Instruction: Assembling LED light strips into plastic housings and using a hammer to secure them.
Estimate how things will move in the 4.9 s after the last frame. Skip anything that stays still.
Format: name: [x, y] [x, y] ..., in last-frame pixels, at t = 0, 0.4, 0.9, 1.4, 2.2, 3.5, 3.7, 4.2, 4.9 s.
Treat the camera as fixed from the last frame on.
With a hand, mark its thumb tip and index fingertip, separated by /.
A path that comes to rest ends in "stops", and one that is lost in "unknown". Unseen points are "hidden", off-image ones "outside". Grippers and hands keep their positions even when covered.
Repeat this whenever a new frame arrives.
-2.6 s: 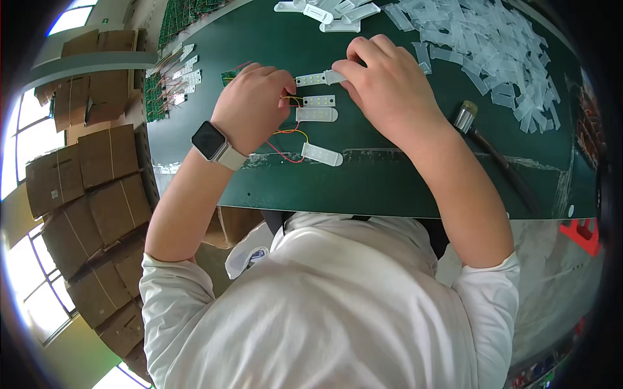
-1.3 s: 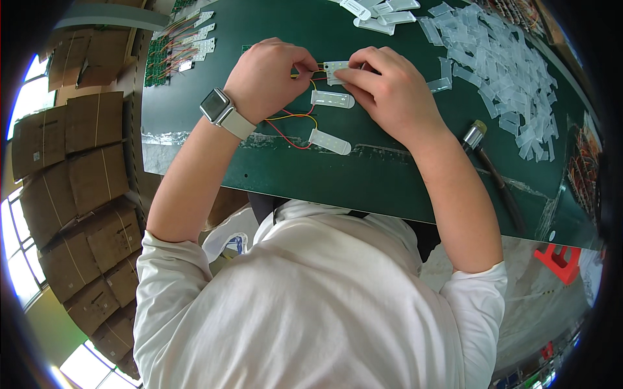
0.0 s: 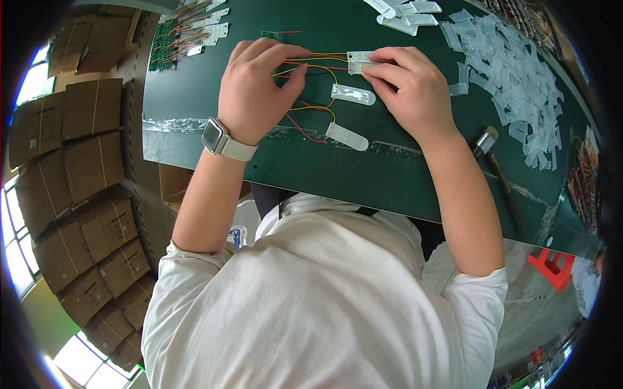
green circuit board with four wired LED strips: [304, 89] [304, 89] [315, 96] [318, 98] [318, 92] [311, 95] [312, 102] stops
white plastic housing: [366, 68] [363, 63] [360, 62] [361, 62] [359, 63] [352, 64] stops
clear plastic cover: hidden hidden hidden hidden hidden [455, 89] [475, 89] [452, 60] [373, 61]
left hand: [298, 66]/[299, 52] [323, 69]/[318, 59] [332, 61]/[335, 52] [338, 69]/[340, 54] [343, 75]/[342, 46] [350, 75]/[350, 47] [372, 78]/[373, 54] [382, 76]/[380, 53] [358, 77]/[355, 44]
right hand: [370, 75]/[371, 72] [367, 71]/[363, 65] [362, 67]/[358, 58] [361, 68]/[358, 59] [364, 69]/[362, 61] [459, 98]/[453, 69] [482, 96]/[479, 83] [460, 67]/[457, 54] [375, 69]/[379, 55]

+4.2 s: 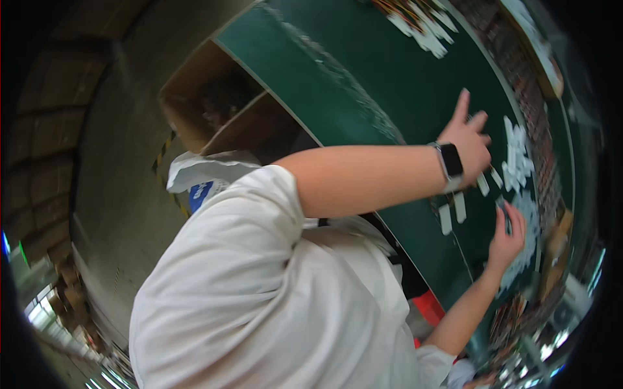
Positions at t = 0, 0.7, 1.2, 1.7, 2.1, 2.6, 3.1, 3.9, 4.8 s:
small hammer with black handle: hidden hidden hidden hidden [469, 279] [483, 226] [491, 216] [481, 220] [487, 254]
green circuit board with four wired LED strips: [456, 191] [456, 191] [456, 191] [456, 191] [456, 191] [456, 191] [456, 191] [456, 191] [461, 176]
clear plastic cover: [502, 205] [482, 176] stops
left hand: [465, 180]/[475, 164] [456, 168]/[472, 148] unknown
right hand: [500, 210]/[506, 204] [471, 176]/[480, 171] [467, 173]/[475, 167] [479, 192]/[491, 180] [456, 300]/[464, 301] [458, 260]/[459, 255] [465, 250]/[471, 244] [460, 252]/[467, 246] [501, 191]/[509, 184]

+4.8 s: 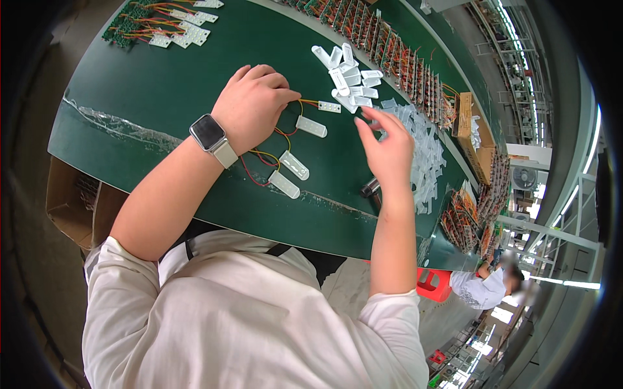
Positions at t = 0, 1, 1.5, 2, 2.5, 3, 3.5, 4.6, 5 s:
green circuit board with four wired LED strips: [273, 139] [272, 129] [244, 123] [253, 121] [255, 126] [259, 128] [265, 133] stops
white plastic housing: hidden [334, 96] [346, 91] [315, 108] [314, 106] [318, 107] [316, 109] [312, 102] [310, 100]
left hand: [280, 108]/[294, 94] [291, 94]/[299, 84] [284, 62]/[281, 60] [280, 61]/[275, 62] [283, 90]/[281, 89] [288, 91]/[291, 90] [291, 95]/[297, 90] [287, 97]/[297, 84] [291, 101]/[301, 85]
right hand: [359, 122]/[365, 111] [334, 103]/[335, 101] [345, 93]/[348, 90] [316, 114]/[320, 101] [312, 115]/[318, 89] [314, 114]/[320, 102] [316, 113]/[320, 109] [313, 108]/[314, 99] [311, 107]/[313, 97]

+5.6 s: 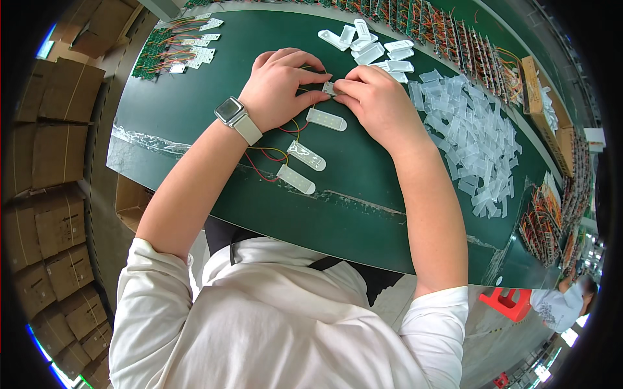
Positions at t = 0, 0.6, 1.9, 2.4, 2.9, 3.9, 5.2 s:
clear plastic cover: hidden hidden hidden hidden [452, 119] [402, 113] [355, 93]
left hand: [319, 94]/[323, 77] [329, 99]/[330, 75] [328, 104]/[332, 75] stops
right hand: [339, 97]/[338, 86] [343, 95]/[341, 88] [363, 87]/[362, 64] [438, 115]/[447, 104] [439, 114]/[450, 110] [394, 121]/[390, 90] [345, 96]/[337, 75]

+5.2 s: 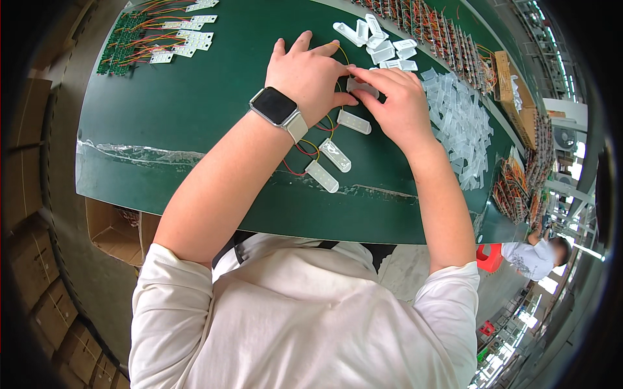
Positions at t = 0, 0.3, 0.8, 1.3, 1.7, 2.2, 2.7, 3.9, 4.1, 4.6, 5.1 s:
right hand: [356, 91]/[351, 70] [358, 92]/[353, 71] [361, 97]/[356, 81] [363, 94]/[355, 82] [366, 100]/[358, 83] [369, 99]/[362, 84] [390, 105]/[378, 84] [364, 91]/[367, 80] [361, 92]/[364, 80] [362, 94]/[366, 82] [433, 215]/[447, 203]

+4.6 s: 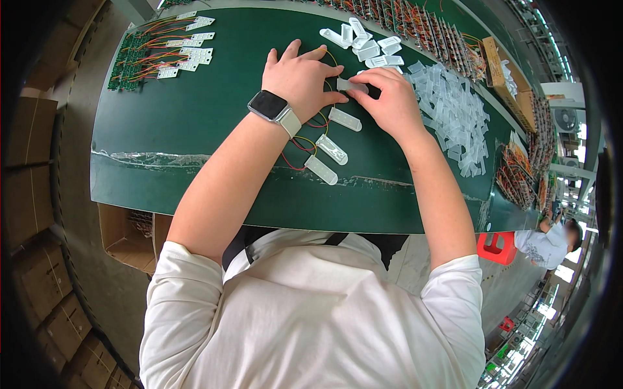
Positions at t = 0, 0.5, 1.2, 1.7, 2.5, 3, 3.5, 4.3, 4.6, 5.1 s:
small hammer with black handle: hidden [433, 179] [381, 103] [390, 105] [401, 111] [406, 111] [417, 111] [430, 117] [430, 117] [449, 126]
green circuit board with four wired LED strips: [307, 124] [307, 124] [307, 124] [307, 124] [304, 121] [287, 109] [141, 215] [132, 167] [145, 171] [173, 151]
white plastic housing: [345, 119] [345, 119] [345, 119] [345, 119] [345, 119] [339, 118] [166, 179] hidden hidden hidden
clear plastic cover: [345, 119] [345, 119] [345, 119] [345, 119] [345, 119] [339, 118] [166, 179] hidden hidden hidden
white plastic housing: [352, 87] [352, 87] [352, 87] [352, 87] [352, 87] [346, 87] [156, 161] hidden hidden hidden
clear plastic cover: [352, 87] [350, 86] [350, 86] [350, 86] [350, 86] [346, 87] [156, 161] hidden hidden hidden
right hand: [351, 92]/[355, 80] [436, 204]/[449, 191] [396, 142]/[396, 134] [397, 139]/[399, 127] [405, 146]/[406, 133] [411, 138]/[401, 125] [421, 131]/[409, 119] [427, 120]/[417, 111] [431, 118]/[420, 110] [453, 129]/[442, 121]

